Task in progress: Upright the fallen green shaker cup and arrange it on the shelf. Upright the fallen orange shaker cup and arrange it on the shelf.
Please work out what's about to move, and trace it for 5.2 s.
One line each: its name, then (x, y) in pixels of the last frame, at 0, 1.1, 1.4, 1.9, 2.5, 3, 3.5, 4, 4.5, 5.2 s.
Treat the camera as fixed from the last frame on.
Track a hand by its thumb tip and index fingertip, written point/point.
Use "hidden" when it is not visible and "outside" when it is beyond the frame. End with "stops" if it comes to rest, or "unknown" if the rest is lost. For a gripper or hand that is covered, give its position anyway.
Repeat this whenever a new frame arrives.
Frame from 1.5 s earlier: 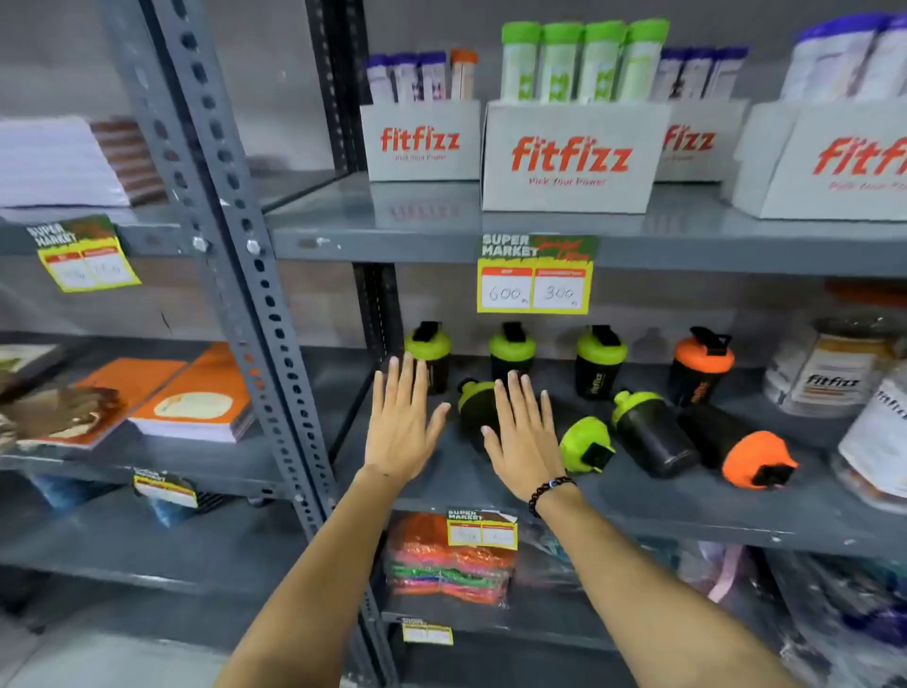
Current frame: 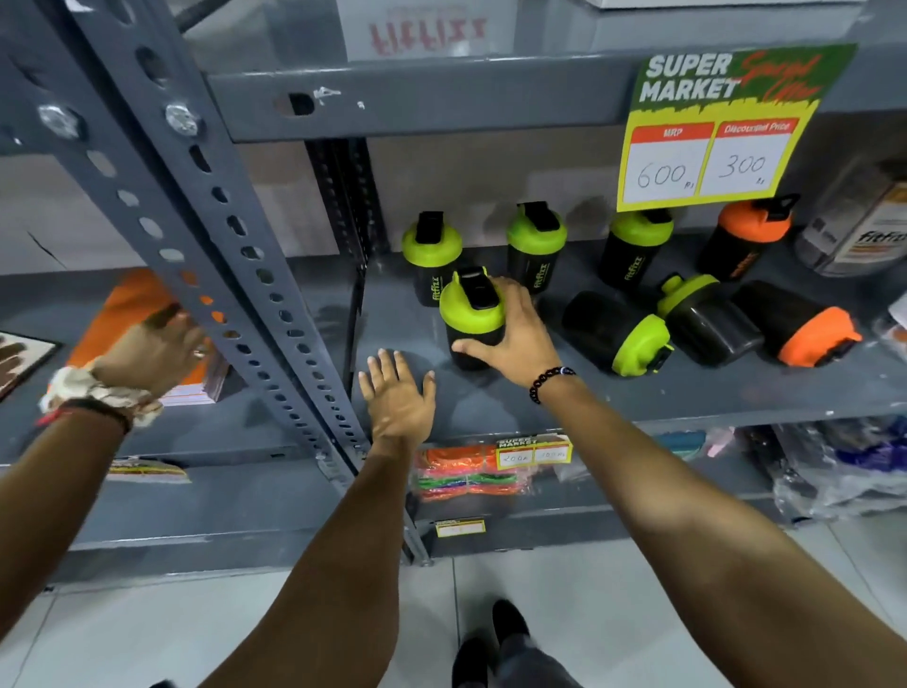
black shaker cup with green lid: (473, 318) (459, 329) stops
black shaker cup with green lid: (615, 335) (615, 335) (615, 335) (615, 335) (607, 314) (594, 301) (600, 305) (592, 307) (580, 314) (581, 312)
left hand: (427, 372)/(393, 351) (425, 370)/(392, 351) (429, 370)/(398, 350) (487, 393)/(472, 390) (551, 367)/(518, 336) (554, 369)/(516, 339) (550, 369)/(518, 339) (550, 367)/(518, 337) (550, 367)/(518, 337) (627, 400)/(603, 367)
right hand: (457, 338)/(489, 289) (486, 292)/(446, 307) (486, 294)/(446, 304) (551, 308)/(535, 274) (625, 353)/(641, 279) (590, 306)/(577, 265) (609, 285)/(593, 266) (584, 283)/(591, 273) (564, 270)/(582, 257) (719, 312)/(745, 292)

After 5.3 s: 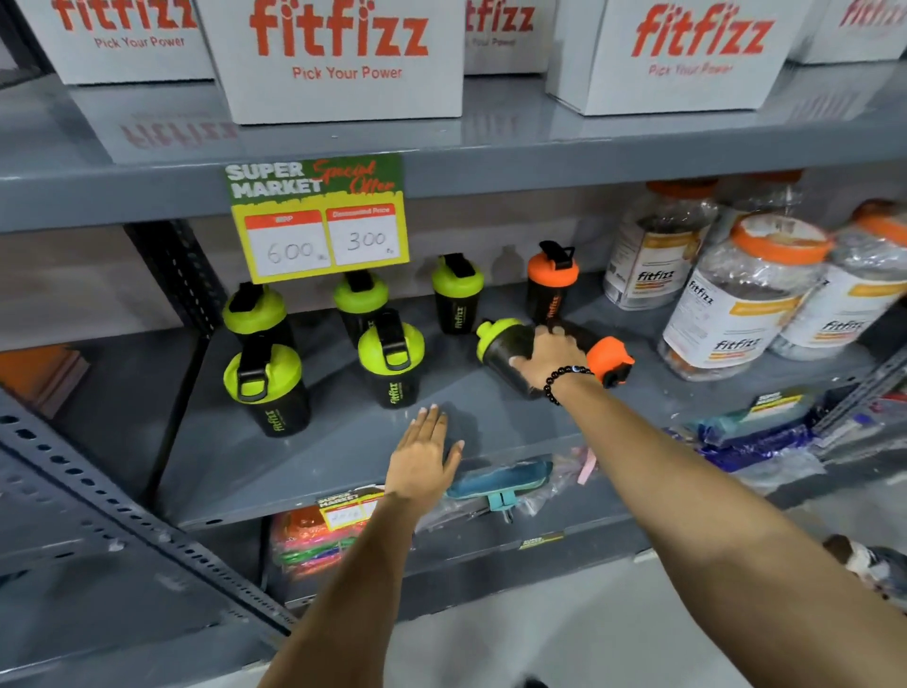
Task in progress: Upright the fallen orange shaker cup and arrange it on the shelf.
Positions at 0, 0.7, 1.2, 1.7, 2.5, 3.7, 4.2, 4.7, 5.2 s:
smoky black shaker cup with green lid: (512, 355) (506, 337) (509, 340) (511, 342) (499, 348) stops
black shaker cup with orange lid: (598, 355) (598, 355) (598, 355) (598, 355) (598, 355) (581, 352) (600, 331) stops
left hand: (458, 434)/(440, 402) (488, 406)/(456, 378) (487, 406)/(456, 378) (488, 406)/(457, 379) (488, 406)/(457, 378) (575, 394)/(548, 364) stops
right hand: (514, 359)/(541, 334) (501, 354)/(514, 335) (526, 373)/(525, 330) (502, 317)/(518, 318) (487, 328)/(487, 303) (601, 381)/(608, 323) (591, 330)/(582, 301) (592, 300)/(604, 290) (601, 297)/(611, 287)

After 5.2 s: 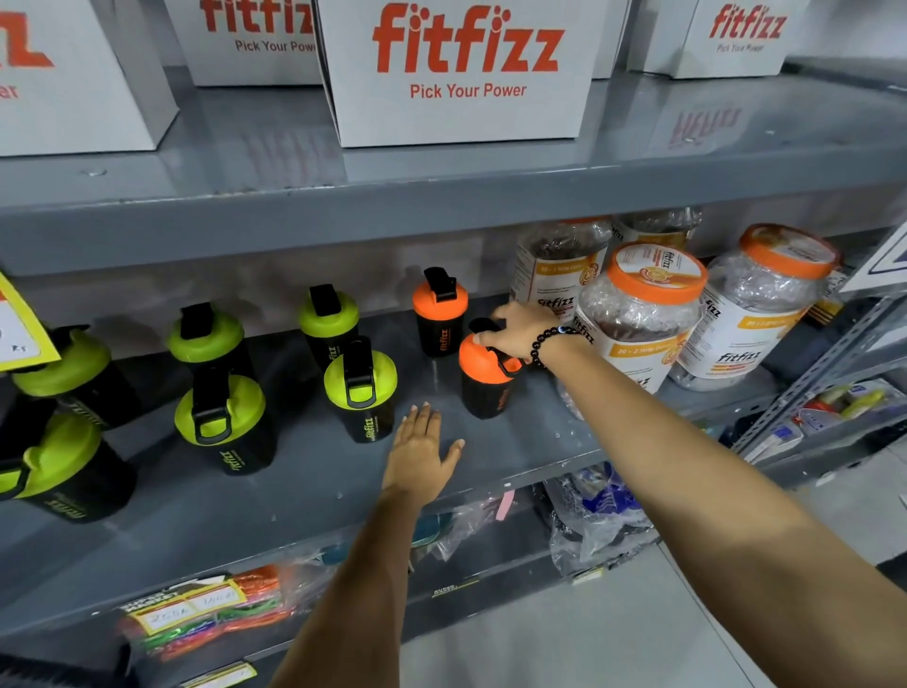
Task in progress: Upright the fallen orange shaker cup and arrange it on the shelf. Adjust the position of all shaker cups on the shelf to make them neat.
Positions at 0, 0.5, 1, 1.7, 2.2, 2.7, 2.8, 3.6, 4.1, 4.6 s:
smoky black shaker cup with green lid: (363, 394) (363, 394) (367, 395) (358, 396) (350, 406) stops
black shaker cup with orange lid: (489, 373) (486, 373) (486, 374) (483, 373) (472, 384) stops
left hand: (458, 435)/(433, 401) (464, 424)/(440, 391) (390, 347)/(328, 327) (378, 365)/(338, 362) (370, 374)/(330, 368) (368, 377)/(326, 372) (368, 376)/(325, 371) (335, 326)/(296, 340) (49, 407)/(11, 400) (78, 425)/(57, 412)
right hand: (476, 336)/(495, 321) (473, 329)/(502, 339) (480, 329)/(492, 325) (474, 338)/(484, 337) (469, 349)/(475, 349) (469, 353)/(482, 342) (469, 354)/(482, 342) (436, 299)/(448, 291) (193, 366)/(231, 355) (195, 390)/(247, 370)

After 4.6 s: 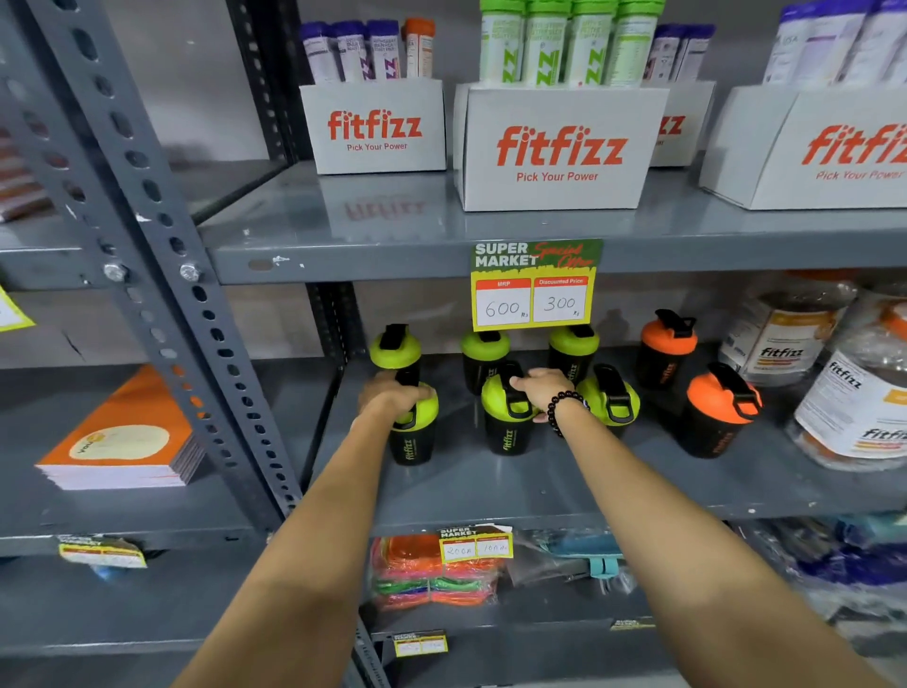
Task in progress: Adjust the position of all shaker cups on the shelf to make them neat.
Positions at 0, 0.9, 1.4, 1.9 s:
left hand: (435, 390)/(406, 381) (418, 396)/(389, 385) stops

